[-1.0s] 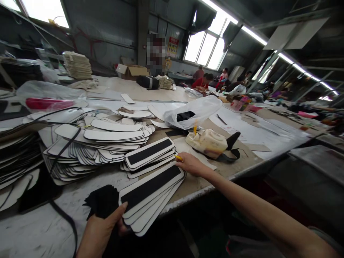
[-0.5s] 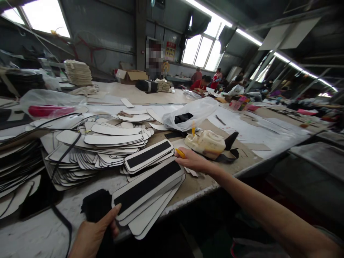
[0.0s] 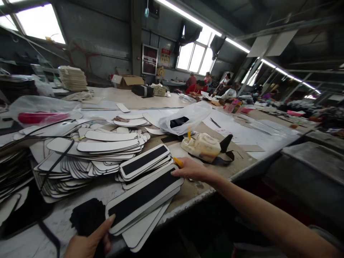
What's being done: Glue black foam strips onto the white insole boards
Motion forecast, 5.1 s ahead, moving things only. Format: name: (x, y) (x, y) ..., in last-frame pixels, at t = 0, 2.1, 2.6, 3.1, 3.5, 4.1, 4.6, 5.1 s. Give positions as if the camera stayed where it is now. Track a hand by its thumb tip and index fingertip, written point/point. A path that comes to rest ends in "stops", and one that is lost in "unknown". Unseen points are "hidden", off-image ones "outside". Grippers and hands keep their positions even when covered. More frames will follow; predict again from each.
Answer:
yellow-handled glue brush: (181, 166) (193, 183) (194, 188) (180, 155) (168, 141) (170, 184) (154, 197) (181, 174)
bunch of black foam strips: hidden hidden hidden hidden (95, 191) (107, 212) (104, 228) (105, 226)
white insole board with black strip: (145, 196) (136, 206) (138, 207) (142, 177) (145, 161) stops
white insole board: (148, 222) (148, 222) (148, 222) (148, 222) (148, 222) (142, 200) (141, 207) (148, 203)
right hand: (173, 174)/(174, 172) (178, 181)/(182, 182) (183, 181)/(178, 180) (169, 158)/(176, 159) (163, 144)/(168, 145) (173, 164)/(167, 179) (152, 189)/(156, 191) (177, 170)/(180, 173)

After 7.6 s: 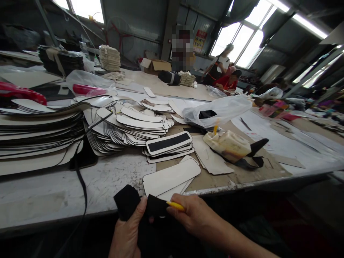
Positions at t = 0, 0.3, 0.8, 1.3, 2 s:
yellow-handled glue brush: (181, 208) (174, 175) (166, 170) (167, 168) (192, 163)
bunch of black foam strips: (128, 203) (121, 187) (129, 180) (129, 179) (129, 176)
black foam strip: (157, 207) (170, 183) (169, 179) stops
left hand: (149, 196)/(148, 200) (141, 181)/(142, 193) (150, 179)/(147, 193) (149, 181)/(146, 195) (146, 182)/(141, 198)
right hand: (170, 209)/(175, 216) (170, 183)/(176, 187) (163, 180)/(169, 181) (166, 180)/(173, 179) (189, 170)/(193, 170)

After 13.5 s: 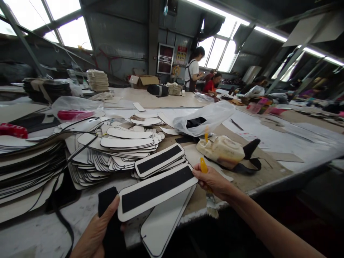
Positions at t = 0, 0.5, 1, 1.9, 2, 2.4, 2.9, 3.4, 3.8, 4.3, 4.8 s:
yellow-handled glue brush: (208, 186) (207, 186) (209, 185) (154, 214) (163, 204) (188, 189) (182, 206) (190, 208) (163, 218) (227, 201) (161, 207)
bunch of black foam strips: (110, 209) (108, 206) (109, 206) (117, 219) (116, 219) (118, 218) (120, 216) (118, 217) (127, 208) (122, 215) (116, 217)
white insole board: (157, 191) (159, 187) (160, 190) (162, 204) (162, 203) (161, 205) (165, 204) (165, 205) (170, 202) stops
black foam strip: (157, 189) (159, 185) (160, 188) (166, 196) (168, 193) (167, 194) (166, 202) (166, 202) (172, 199) (182, 189) (182, 189)
left hand: (123, 197)/(125, 209) (126, 202)/(125, 209) (127, 200)/(125, 212) (134, 216)/(138, 235) (134, 216)/(138, 233) (136, 216)/(138, 232) (141, 216)/(140, 228) (143, 221)/(133, 232) (148, 219)/(142, 226) (142, 222)/(138, 221) (138, 224)/(136, 222)
right hand: (193, 170)/(197, 173) (192, 171)/(195, 173) (192, 171)/(196, 174) (151, 212)/(153, 216) (157, 204)/(159, 210) (182, 187)/(185, 190) (182, 192)/(176, 203) (189, 187)/(188, 201) (157, 219)/(157, 217) (212, 179)/(209, 184) (160, 194)/(162, 202)

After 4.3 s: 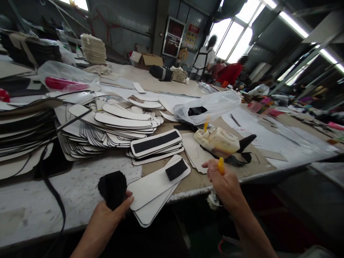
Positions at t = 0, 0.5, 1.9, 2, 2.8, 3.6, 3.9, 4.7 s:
yellow-handled glue brush: (218, 183) (153, 185) (166, 179) (164, 187) (159, 199) (184, 165) (202, 158) (143, 204)
bunch of black foam strips: (113, 189) (107, 191) (119, 179) stops
black foam strip: (176, 170) (176, 170) (163, 174) (159, 175) (162, 177) (177, 169) (182, 163) (181, 162)
left hand: (134, 196)/(129, 196) (128, 197)/(127, 196) (136, 188)/(129, 201) stops
right hand: (207, 162)/(203, 168) (154, 172)/(155, 180) (161, 179)/(160, 181) (156, 185)/(155, 187) (147, 199)/(146, 194) (183, 167)/(183, 169) (197, 158)/(198, 162) (124, 225)/(140, 217)

